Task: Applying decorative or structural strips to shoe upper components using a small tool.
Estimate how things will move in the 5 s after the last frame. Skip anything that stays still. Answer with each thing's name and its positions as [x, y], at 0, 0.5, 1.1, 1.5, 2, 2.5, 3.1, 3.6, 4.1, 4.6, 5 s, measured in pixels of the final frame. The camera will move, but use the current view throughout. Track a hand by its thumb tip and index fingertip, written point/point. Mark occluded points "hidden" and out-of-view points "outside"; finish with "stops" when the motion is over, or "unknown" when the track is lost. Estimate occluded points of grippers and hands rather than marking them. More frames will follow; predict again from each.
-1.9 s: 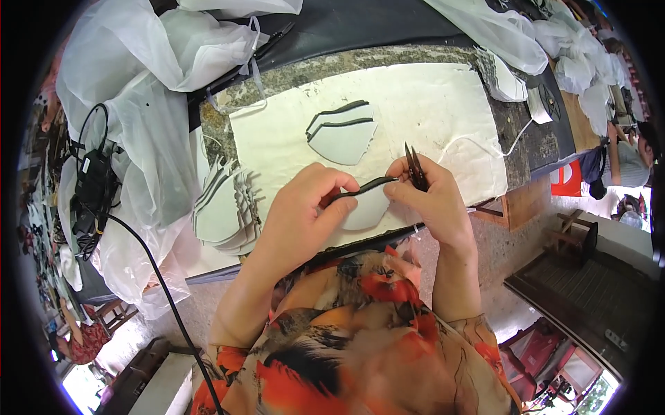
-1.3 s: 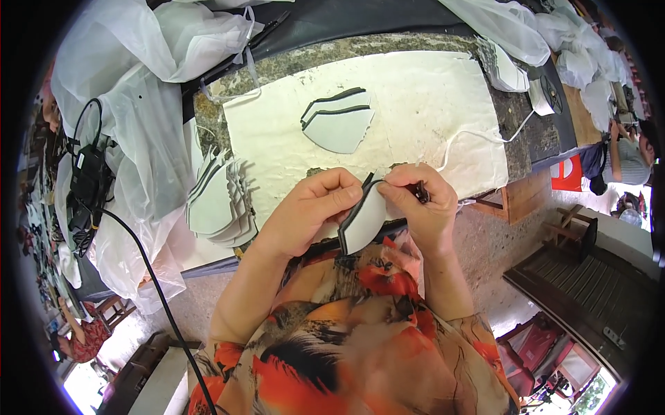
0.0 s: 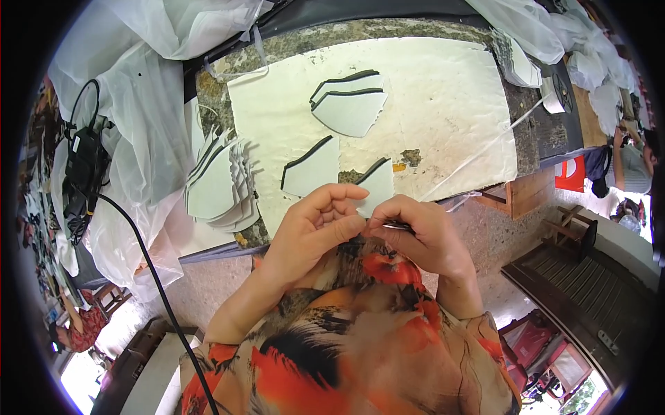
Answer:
black thread snips: [396, 224] [396, 214] [382, 233] [384, 198] [376, 189] [374, 185] [387, 176] [389, 173] [398, 165] [402, 157] [409, 154]
grey shoe piece with black edge: [375, 185] [375, 185] [376, 192] [367, 199] [367, 205] [367, 207] [373, 203] [377, 201] [383, 197] [388, 192] [391, 191]
thin white tape strip: [468, 161] [466, 162] [459, 164] [479, 151] [479, 149] [479, 148] [485, 147] [487, 145] [493, 141] [499, 134] [500, 131]
left hand: [358, 218]/[364, 203] [360, 229]/[358, 220] [352, 239]/[362, 216] [350, 239]/[363, 212] [348, 240]/[363, 212] [345, 237]/[362, 212] [356, 233]/[363, 198] [366, 227]/[368, 195] [367, 219]/[374, 192] [373, 214]/[380, 185] [377, 207]/[385, 176]
right hand: [375, 232]/[375, 219] [375, 227]/[376, 215] [365, 229]/[368, 221] [372, 199]/[378, 192] [369, 195]/[379, 188] [368, 193]/[377, 187] [379, 181]/[386, 173] [382, 180]/[389, 173] [391, 170]/[398, 165] [392, 161]/[402, 157] [400, 158]/[408, 156]

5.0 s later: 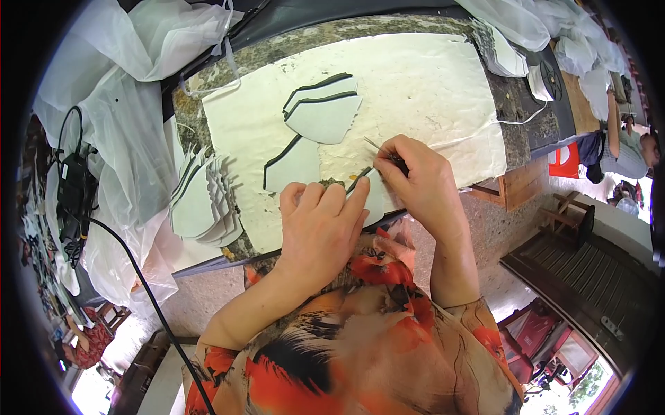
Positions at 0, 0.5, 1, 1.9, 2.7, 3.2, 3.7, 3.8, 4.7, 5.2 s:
black thread snips: [390, 157] [390, 160] [396, 178] hidden [348, 186] [368, 156] [371, 182] [379, 204] [369, 247] [342, 195]
grey shoe piece with black edge: [373, 196] [371, 195] [367, 204] [306, 240] [326, 235] [273, 236] [193, 209] stops
grey shoe piece with black edge: [294, 167] [294, 167] [294, 167] [294, 167] [294, 167] [294, 167] [314, 170] [331, 192] [335, 198] [322, 207]
thin white tape strip: [484, 127] [488, 127] [484, 132] [457, 143] [448, 135] [460, 118] [456, 120] [461, 133] [447, 153] [456, 143]
left hand: [361, 212]/[366, 181] [358, 213]/[356, 175] [357, 220]/[350, 184] [321, 207]/[334, 205] [326, 208]/[334, 201] [258, 217]/[259, 201] [313, 201]/[306, 165] [322, 213]/[317, 178] [327, 241]/[326, 213] [330, 245]/[331, 218]
right hand: [380, 161]/[389, 158] [383, 162]/[391, 159] [382, 196]/[384, 182] [385, 218]/[360, 201] [357, 184]/[352, 193] [369, 161]/[356, 171] [356, 191]/[353, 170] [359, 212]/[356, 189] [346, 251]/[347, 239] [331, 199]/[337, 192]

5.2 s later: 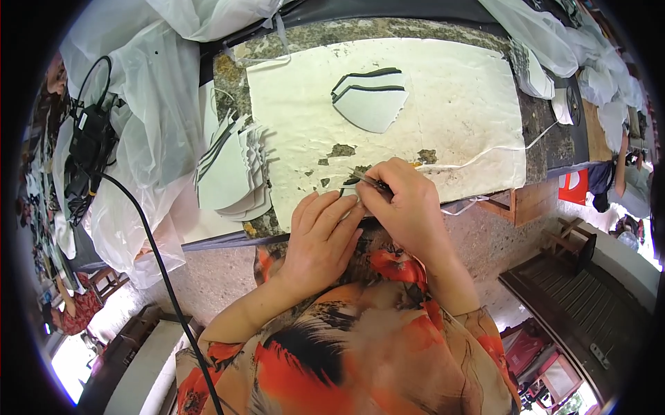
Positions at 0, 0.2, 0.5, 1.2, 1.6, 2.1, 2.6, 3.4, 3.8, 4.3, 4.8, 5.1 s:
black thread snips: [375, 185] [379, 186] [380, 185] [388, 176] [389, 174] [400, 165] [412, 153] [413, 153] [413, 157] [413, 173] [412, 182] [413, 186]
grey shoe piece with black edge: [353, 194] [354, 194] [353, 200] [367, 199] [369, 197] [377, 194] [389, 190] [394, 191] [386, 190] [374, 199] [371, 212] [368, 227]
thin white tape strip: [488, 150] [489, 150] [489, 150] [493, 149] [495, 148] [499, 144] [504, 143] [508, 143] [510, 145] [504, 147] [498, 141] [497, 143]
left hand: [354, 233]/[361, 206] [353, 233]/[361, 206] [350, 231]/[361, 205] [354, 228]/[359, 191] [359, 227]/[360, 188] [363, 220]/[365, 184] [371, 214]/[379, 176] [374, 208]/[389, 167] [373, 212]/[371, 168] [369, 217]/[353, 179] [361, 213]/[358, 201] [352, 219]/[365, 201]
right hand: [364, 187]/[370, 181] [367, 186]/[372, 179] [369, 185]/[373, 181] [380, 181]/[386, 177] [383, 180]/[389, 175] [393, 171]/[398, 165] [404, 159]/[412, 158] [405, 158]/[418, 158] [406, 161]/[416, 159] [397, 184]/[402, 174] [393, 200]/[397, 187] [392, 204]/[394, 190]

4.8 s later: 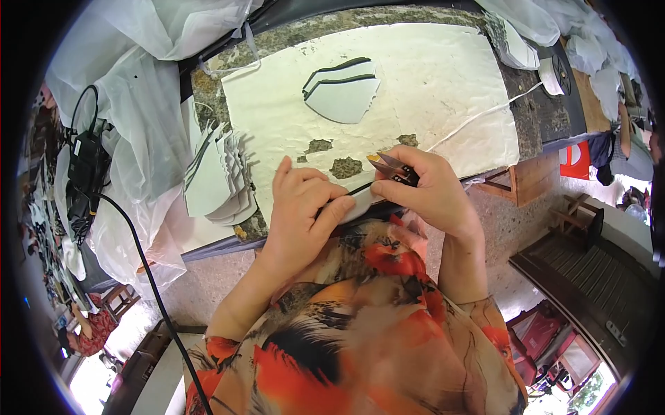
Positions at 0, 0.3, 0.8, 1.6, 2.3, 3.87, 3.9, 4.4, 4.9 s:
black thread snips: [395, 169] [396, 173] [408, 167] [363, 159] [400, 98] [404, 191] [404, 193] [394, 179] [375, 165]
grey shoe piece with black edge: [356, 203] [354, 219] [337, 215] [342, 208] [235, 186] [215, 177] stops
grey shoe piece with black edge: [343, 101] [343, 101] [343, 101] [343, 101] [343, 101] [343, 101] [343, 101] [367, 170] [355, 180]
thin white tape strip: [480, 116] [479, 118] [518, 103] [473, 114] [530, 105] [483, 120] [482, 120] [483, 122] [479, 132]
left hand: [346, 206]/[343, 194] [335, 212]/[350, 194] [353, 193]/[360, 190] [348, 184]/[355, 173] [237, 176]/[228, 151] [365, 201]/[364, 199] [364, 203]/[363, 198] [361, 224]/[362, 187] [359, 223]/[362, 186]
right hand: [377, 189]/[381, 176] [376, 193]/[378, 180] [392, 182]/[383, 165] [380, 164]/[374, 162] [378, 112]/[386, 84] [384, 193]/[388, 180] [383, 195]/[387, 183] [369, 187]/[374, 181] [366, 171]/[371, 166]

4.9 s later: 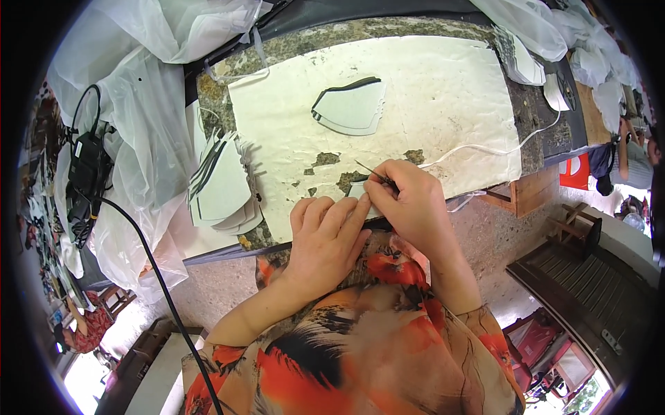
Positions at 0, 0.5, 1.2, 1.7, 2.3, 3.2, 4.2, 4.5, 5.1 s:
black thread snips: [380, 178] [380, 177] [383, 175] [389, 170] [387, 176] [398, 166] [414, 149] [415, 146] [420, 144]
grey shoe piece with black edge: [361, 194] [361, 195] [365, 198] [372, 199] [374, 198] [380, 193] [395, 189] [400, 189] [400, 188]
thin white tape strip: [484, 148] [485, 149] [484, 148] [487, 144] [488, 144] [492, 148] [503, 139] [504, 136] [508, 125]
left hand: [362, 235]/[367, 199] [361, 234]/[367, 201] [352, 228]/[363, 197] [361, 229]/[364, 189] [367, 229]/[363, 188] [366, 216]/[370, 182] [370, 213]/[387, 172] [372, 210]/[391, 167] [373, 208]/[395, 162]
right hand: [372, 184]/[376, 180] [372, 183]/[378, 180] [378, 183]/[383, 179] [386, 178]/[390, 170] [387, 180]/[391, 175] [395, 172]/[399, 166] [407, 155]/[414, 155] [408, 151]/[417, 151] [414, 150]/[422, 151]

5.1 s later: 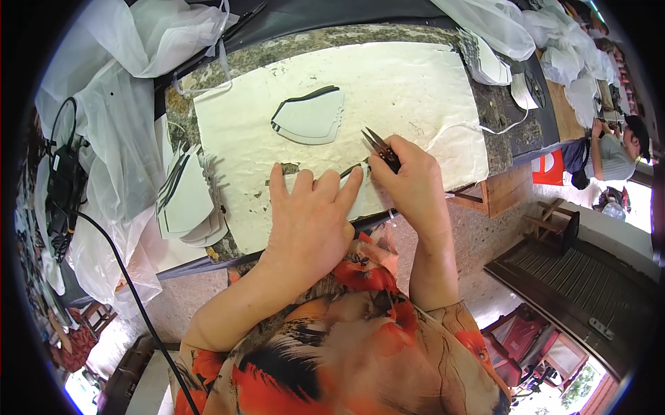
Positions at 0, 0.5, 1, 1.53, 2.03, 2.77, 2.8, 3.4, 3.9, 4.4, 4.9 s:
black thread snips: [382, 150] [390, 165] [380, 183] [379, 187] [361, 175] [339, 188] [339, 189] [368, 152] [355, 109] [362, 132] [339, 148]
grey shoe piece with black edge: [362, 195] [349, 200] [336, 217] [338, 226] [302, 236] [317, 237] [317, 237] [233, 267] [190, 209] stops
small stack of grey shoe pieces: [310, 116] [310, 116] [310, 116] [310, 116] [310, 116] [310, 116] [310, 116] [310, 116] [315, 123] [324, 135] [323, 131]
thin white tape strip: [473, 127] [471, 132] [459, 137] [457, 140] [442, 140] [443, 138] [443, 138] [458, 125] [467, 119] stops
left hand: [337, 216]/[357, 169] [343, 221]/[335, 178] [340, 230]/[328, 179] [336, 223]/[326, 219] [322, 201]/[326, 203] [331, 206]/[333, 203] [332, 207]/[334, 204] [230, 240]/[227, 236] [288, 176]/[275, 126] [315, 164]/[309, 122] [313, 163]/[309, 124]
right hand: [375, 156]/[385, 157] [373, 170]/[379, 159] [362, 198]/[368, 194] [358, 205]/[360, 203] [360, 205]/[349, 189] [352, 188]/[344, 191] [352, 188]/[344, 192] [368, 153]/[362, 161] [341, 128]/[346, 95] [345, 148]/[345, 113] [343, 157]/[337, 131]

